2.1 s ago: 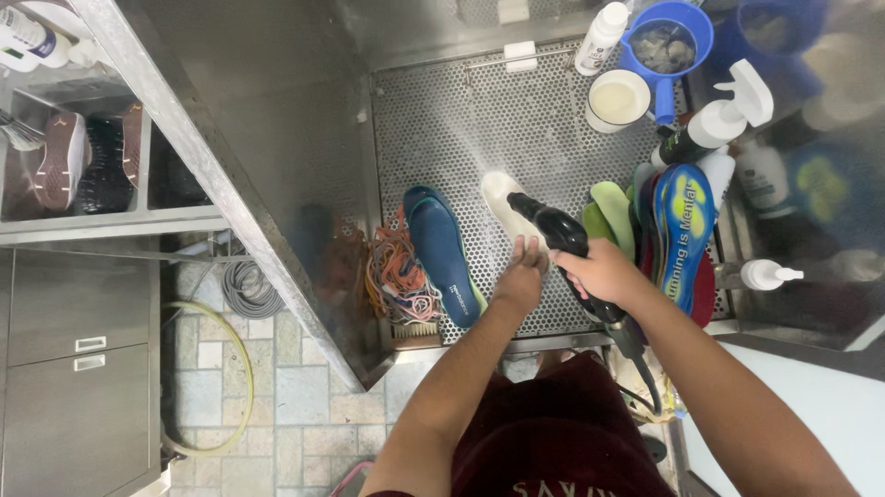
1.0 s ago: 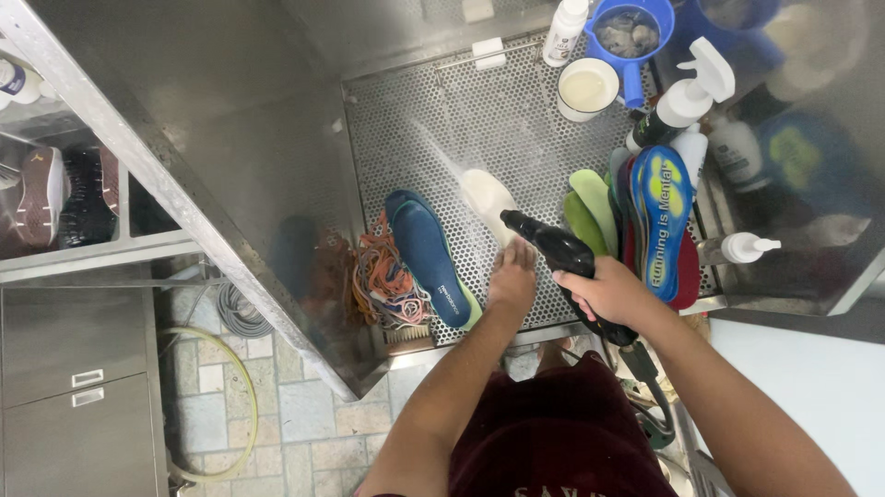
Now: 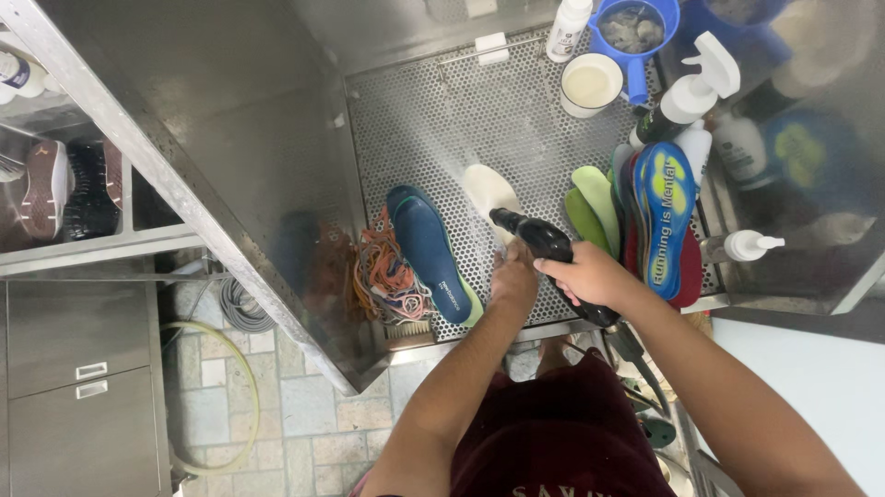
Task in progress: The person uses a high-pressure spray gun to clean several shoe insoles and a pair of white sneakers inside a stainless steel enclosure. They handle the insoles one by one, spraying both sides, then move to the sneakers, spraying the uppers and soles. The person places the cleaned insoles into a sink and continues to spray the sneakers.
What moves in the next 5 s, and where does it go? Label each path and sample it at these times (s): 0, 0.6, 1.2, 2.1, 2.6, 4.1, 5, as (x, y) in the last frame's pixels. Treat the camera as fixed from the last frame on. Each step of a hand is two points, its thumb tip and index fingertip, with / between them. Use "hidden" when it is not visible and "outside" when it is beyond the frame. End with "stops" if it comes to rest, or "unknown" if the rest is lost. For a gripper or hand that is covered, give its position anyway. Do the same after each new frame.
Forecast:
black spray gun: (548, 243) (532, 224) (567, 232) (593, 271) (565, 259) (538, 218) (556, 234)
left hand: (528, 278)/(526, 244) (528, 280)/(528, 249) (526, 268)/(527, 241) (529, 254)/(529, 225) (525, 269)/(527, 242) (515, 277)/(527, 241) (516, 269)/(529, 237)
right hand: (537, 265)/(556, 283) (520, 246)/(541, 267) (555, 262)/(561, 273) (584, 303)/(597, 311) (559, 289)/(573, 292) (531, 244)/(543, 261) (548, 258)/(561, 275)

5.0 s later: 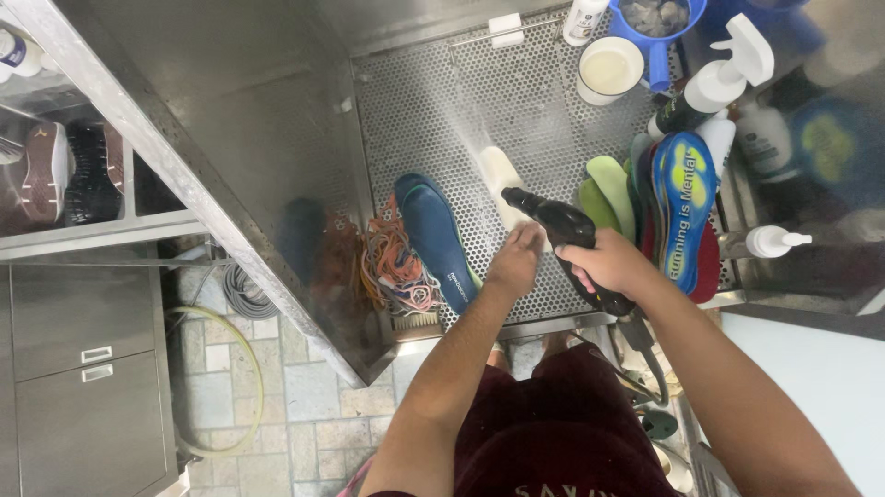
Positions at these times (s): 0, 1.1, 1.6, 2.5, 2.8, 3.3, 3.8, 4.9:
black spray gun: (568, 228) (615, 281) (584, 263) (562, 233) (557, 213) (638, 268) (689, 340) (658, 294)
cream insole: (505, 188) (513, 203) (507, 203) (505, 202) (507, 207) (521, 206) (559, 188) (688, 216)
left hand: (524, 262)/(539, 230) (545, 289)/(538, 261) (547, 284)/(537, 259) (541, 282)/(533, 256) (541, 286)/(533, 261) (533, 262)/(530, 249) (549, 215)/(554, 203) (474, 250)/(455, 240)
right hand: (560, 253)/(573, 270) (609, 308)/(628, 331) (578, 290)/(600, 310) (557, 259)/(577, 278) (550, 241)/(565, 256) (628, 307)/(630, 302) (680, 397)/(682, 378) (670, 344)/(661, 322)

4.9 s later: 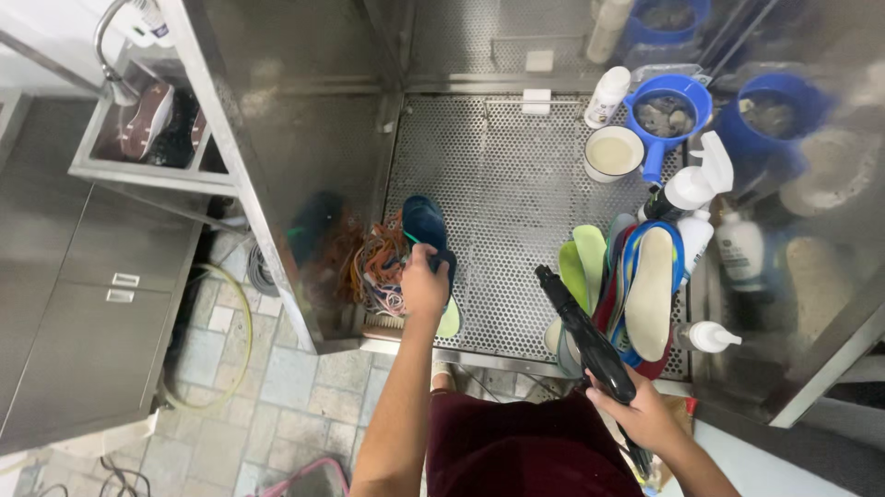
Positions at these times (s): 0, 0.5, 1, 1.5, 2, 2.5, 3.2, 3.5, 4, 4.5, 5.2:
black spray gun: (592, 345) (551, 324) (529, 311) (543, 278) (533, 284) (564, 337) (565, 329) (553, 326) (518, 288) (532, 293) (630, 386)
dark blue insole: (430, 246) (495, 228) (495, 236) (498, 242) (497, 239) (494, 229) (486, 225) (496, 249) (487, 244) (485, 239) (654, 274)
left hand: (445, 262)/(430, 249) (491, 276)/(482, 249) (489, 325)/(496, 292) (489, 334)/(502, 298) (488, 334)/(502, 297) (501, 258)/(522, 247) (483, 214)/(466, 216) (487, 259)/(466, 227) (501, 326)/(512, 301) (507, 280)/(500, 262) (630, 299)/(644, 271)
right hand: (589, 393)/(589, 371) (537, 362)/(547, 362) (514, 330)/(528, 357) (526, 297)/(535, 320) (518, 308)/(533, 323) (549, 379)/(554, 370) (550, 370)/(556, 364) (540, 364)/(546, 367) (508, 315)/(517, 327) (519, 330)/(526, 333) (600, 431)/(604, 417)

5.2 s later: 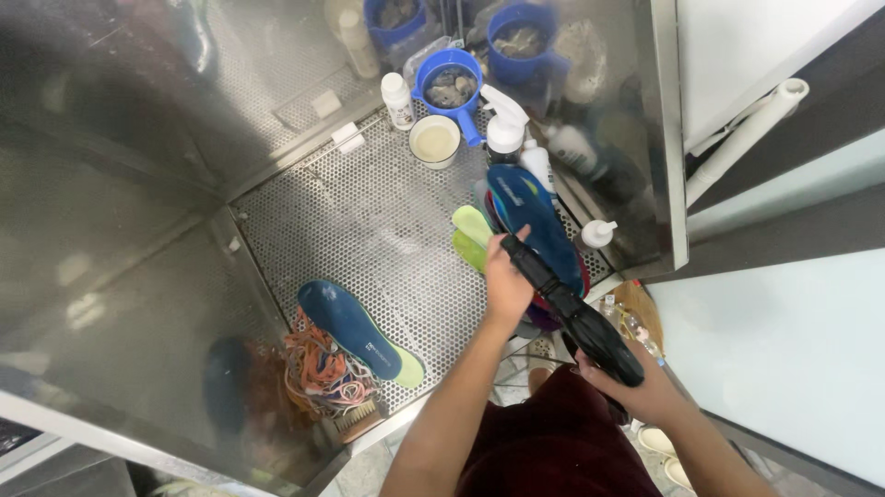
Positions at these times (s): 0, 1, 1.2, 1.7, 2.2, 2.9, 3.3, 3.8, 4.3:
black spray gun: (581, 322) (493, 322) (495, 321) (485, 328) (465, 296) (456, 309) (461, 306) (518, 308) (483, 317)
dark blue insole: (535, 225) (539, 245) stops
dark blue insole: (350, 329) (333, 329) (358, 314) (408, 289) (406, 288) (399, 279) (396, 273) (398, 266) (385, 290)
left hand: (534, 255)/(527, 228) (360, 349)/(343, 334) (383, 321)/(363, 308) (452, 342)/(434, 315) (458, 337)/(444, 315) (454, 333)/(446, 307) (458, 338)/(452, 310) (429, 276)/(434, 261) (389, 285)/(335, 272)
right hand: (586, 374)/(581, 360) (508, 362)/(501, 346) (507, 361)/(505, 348) (486, 355)/(513, 369) (462, 320)/(486, 336) (452, 336)/(475, 345) (458, 332)/(485, 341) (519, 344)/(528, 344) (487, 354)/(499, 355)

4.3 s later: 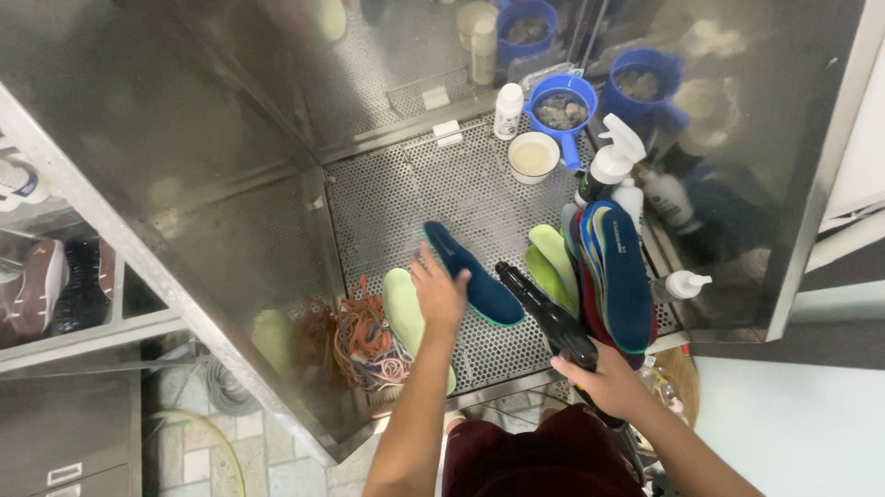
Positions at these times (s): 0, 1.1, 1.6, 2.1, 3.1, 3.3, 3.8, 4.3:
black spray gun: (559, 327) (547, 311) (603, 323) (601, 289) (527, 304) (522, 304) (488, 268) (487, 281)
dark blue insole: (472, 275) (465, 268) (489, 250) (622, 266) stops
light green insole: (409, 319) (409, 319) (409, 319) (409, 319) (435, 279) (438, 269) stops
left hand: (466, 273)/(421, 247) (516, 331)/(491, 301) (499, 265)/(488, 242) (570, 313)/(562, 293) (474, 325)/(462, 292) (459, 319)/(462, 288) (482, 335)/(483, 307) (481, 334)/(483, 308)
right hand: (555, 363)/(565, 369) (538, 338)/(551, 344) (608, 390)/(606, 357) (628, 355)/(601, 310) (530, 331)/(535, 344) (524, 331)/(529, 343) (488, 290)/(496, 304) (487, 302)/(503, 318)

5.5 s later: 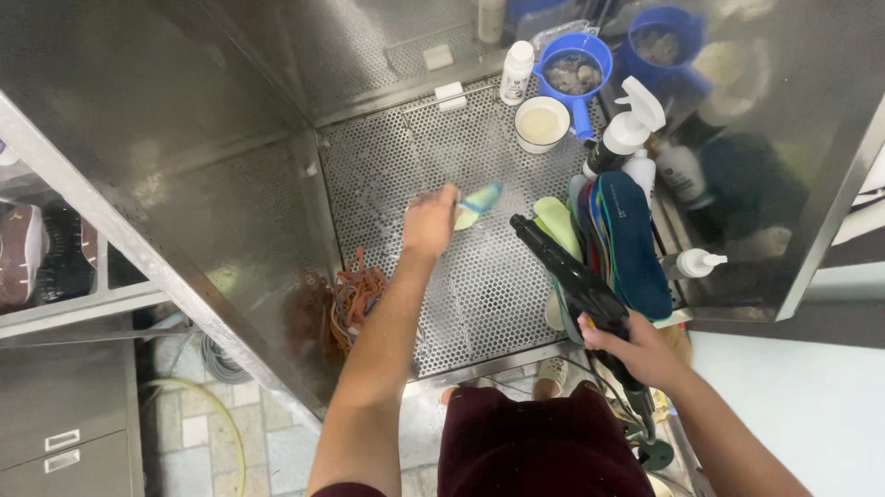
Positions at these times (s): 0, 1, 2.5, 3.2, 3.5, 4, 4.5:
black spray gun: (582, 287) (496, 268) (676, 351) (663, 332) (624, 319) (611, 290) (693, 332)
light green insole: (473, 207) (450, 241) (532, 200) (601, 242) (608, 247) stops
stack of multicolored insoles: (608, 250) (608, 250) (608, 250) (608, 250) (608, 250) (604, 271) (626, 271)
left hand: (454, 206)/(452, 201) (492, 320)/(493, 285) (526, 191)/(522, 186) (611, 259)/(596, 259) (531, 300)/(521, 291) (560, 290)/(525, 276) (621, 268)/(545, 237)
right hand: (588, 334)/(582, 324) (498, 298)/(517, 315) (689, 419)/(678, 389) (682, 402)/(669, 380) (646, 386)/(626, 353) (628, 355)/(614, 324) (706, 394)/(716, 323)

